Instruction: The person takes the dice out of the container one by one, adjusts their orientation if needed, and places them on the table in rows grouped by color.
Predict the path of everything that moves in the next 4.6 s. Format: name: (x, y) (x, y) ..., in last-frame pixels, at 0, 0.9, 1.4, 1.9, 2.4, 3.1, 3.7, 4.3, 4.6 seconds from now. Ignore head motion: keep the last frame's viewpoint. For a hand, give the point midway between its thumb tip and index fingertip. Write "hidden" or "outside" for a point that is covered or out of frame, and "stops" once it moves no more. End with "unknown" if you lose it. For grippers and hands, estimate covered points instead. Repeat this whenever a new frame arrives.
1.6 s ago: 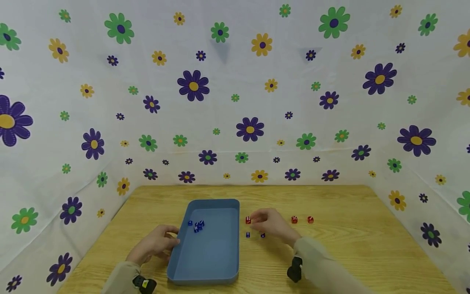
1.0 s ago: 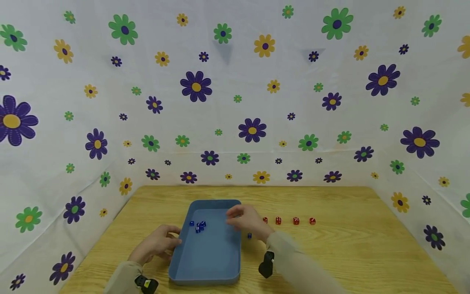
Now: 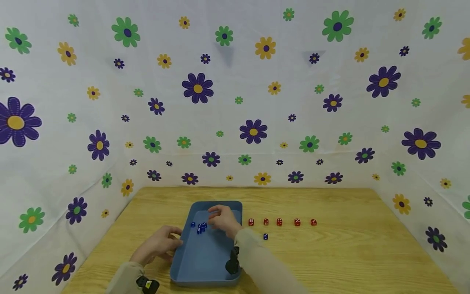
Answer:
blue die: (205, 225) (205, 225) (205, 225) (208, 219) (210, 216) (237, 211) (266, 219) (279, 233) (280, 235)
right hand: (203, 212) (200, 219) (200, 219) (201, 214) (202, 211) (229, 205) (257, 212) (267, 226) (268, 229)

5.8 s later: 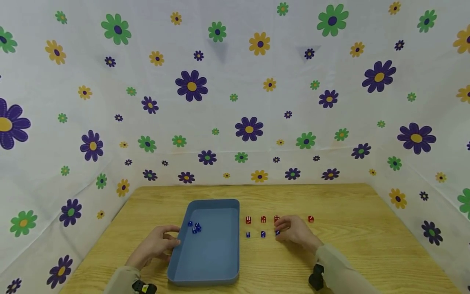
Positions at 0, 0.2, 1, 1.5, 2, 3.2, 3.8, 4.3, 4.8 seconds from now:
right hand: (266, 227) (266, 223) (242, 218) (219, 215) (202, 213) (193, 221) (193, 222) (195, 221) (198, 217)

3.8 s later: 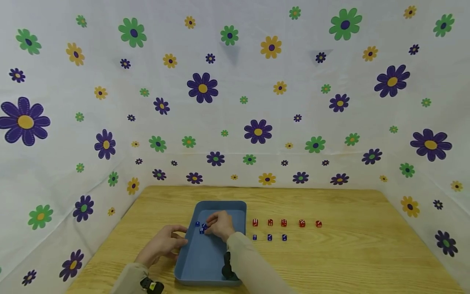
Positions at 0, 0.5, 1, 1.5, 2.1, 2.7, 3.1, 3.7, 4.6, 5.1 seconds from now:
blue die: (206, 229) (207, 226) (210, 225) (219, 216) (237, 214) (252, 216) (265, 219) (284, 221) (300, 235) (300, 237)
right hand: (201, 223) (202, 221) (205, 217) (212, 210) (230, 208) (243, 209) (255, 212) (273, 216) (288, 228) (288, 230)

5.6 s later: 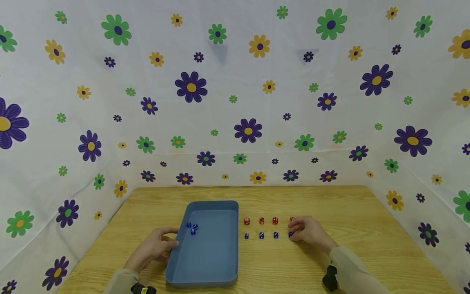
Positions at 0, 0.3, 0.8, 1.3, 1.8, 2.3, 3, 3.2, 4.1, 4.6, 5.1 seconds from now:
right hand: (279, 228) (279, 225) (272, 216) (254, 216) (234, 215) (215, 212) (198, 211) (192, 217) (186, 226) (187, 226) (191, 221)

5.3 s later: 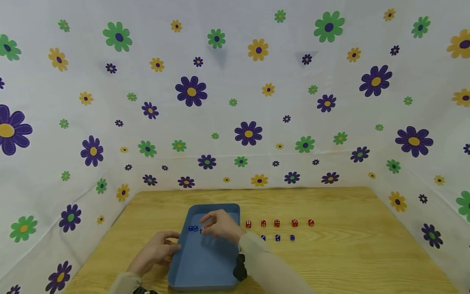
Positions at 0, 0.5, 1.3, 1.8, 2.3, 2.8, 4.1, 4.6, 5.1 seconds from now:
blue die: (203, 230) (211, 228) (236, 224) (249, 225) (271, 224) (283, 226) (307, 234) stops
right hand: (196, 223) (204, 220) (227, 216) (242, 216) (261, 215) (272, 217) (294, 227) stops

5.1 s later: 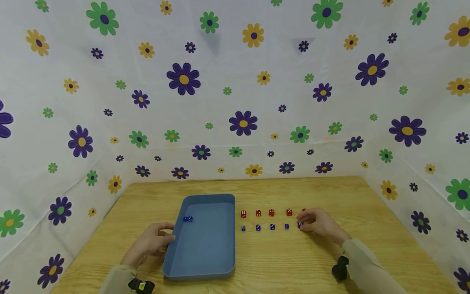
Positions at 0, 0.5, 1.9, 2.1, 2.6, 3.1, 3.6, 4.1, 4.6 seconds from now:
right hand: (287, 219) (288, 219) (264, 217) (255, 216) (230, 210) (213, 207) (196, 204) (189, 206) (187, 211)

